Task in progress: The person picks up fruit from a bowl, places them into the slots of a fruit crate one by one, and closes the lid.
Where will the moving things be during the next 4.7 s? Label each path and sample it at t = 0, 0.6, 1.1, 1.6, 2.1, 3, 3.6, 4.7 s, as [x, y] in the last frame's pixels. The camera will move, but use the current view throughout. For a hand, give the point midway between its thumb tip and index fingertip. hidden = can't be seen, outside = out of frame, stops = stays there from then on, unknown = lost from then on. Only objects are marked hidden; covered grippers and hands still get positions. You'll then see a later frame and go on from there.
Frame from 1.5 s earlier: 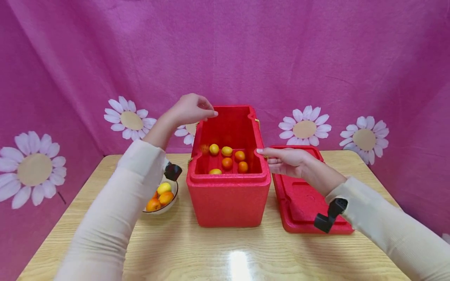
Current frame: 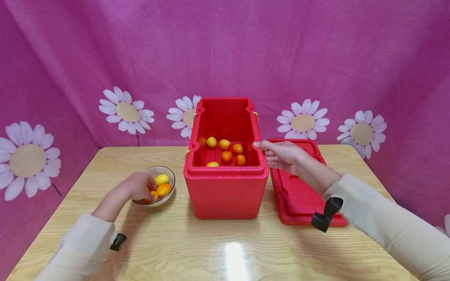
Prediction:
small light-orange tangerine: [151, 196] [150, 193] [150, 189] [151, 186] [160, 181] [168, 167] [173, 155] [220, 118]
left hand: [161, 194] [160, 194] [161, 189] [161, 185] [170, 180] [179, 167] [184, 154] [227, 118]

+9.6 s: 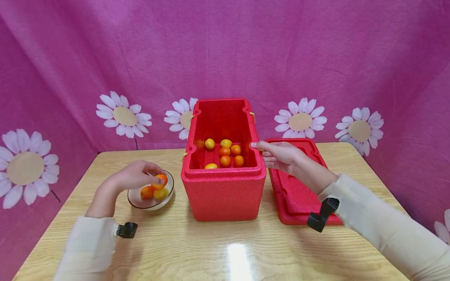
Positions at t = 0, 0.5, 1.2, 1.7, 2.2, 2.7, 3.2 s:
small orange tangerine: [160, 181] [165, 174] [171, 156] [177, 140] [186, 124] [203, 105] [222, 106]
left hand: [170, 178] [175, 170] [180, 152] [185, 136] [193, 121] [209, 104] [226, 103]

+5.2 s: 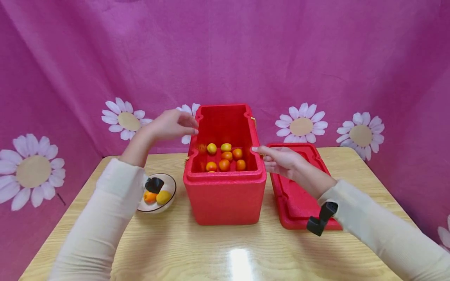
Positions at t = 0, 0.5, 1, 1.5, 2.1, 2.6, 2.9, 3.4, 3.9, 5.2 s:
small yellow lemon: [163, 197] [163, 197] [163, 197] [163, 197] [165, 188] [163, 178] [167, 174] [167, 165] [167, 158] [183, 133]
left hand: [201, 132] [178, 168] [170, 190] [171, 195] [174, 188] [171, 176] [175, 173] [175, 163] [175, 156] [189, 132]

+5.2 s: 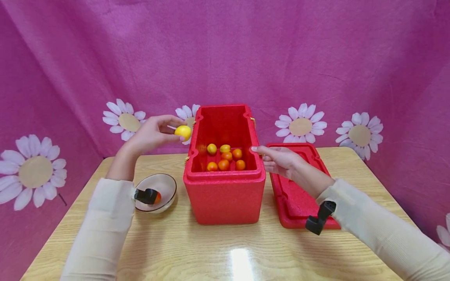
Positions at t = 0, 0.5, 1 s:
small yellow lemon: [183, 133] [195, 121] [214, 105]
left hand: [189, 132] [201, 121] [219, 106]

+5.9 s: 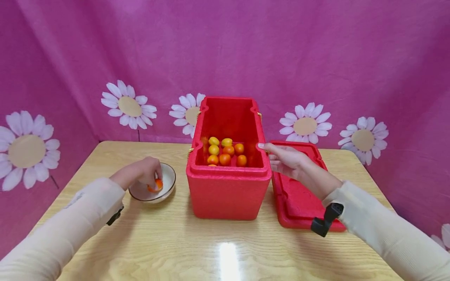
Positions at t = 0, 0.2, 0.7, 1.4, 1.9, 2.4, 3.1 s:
small deep-orange tangerine: [155, 185] [156, 185] [156, 184] [156, 186] [160, 179] [166, 168] [173, 144]
left hand: [164, 185] [164, 185] [164, 184] [164, 184] [167, 178] [174, 166] [181, 145]

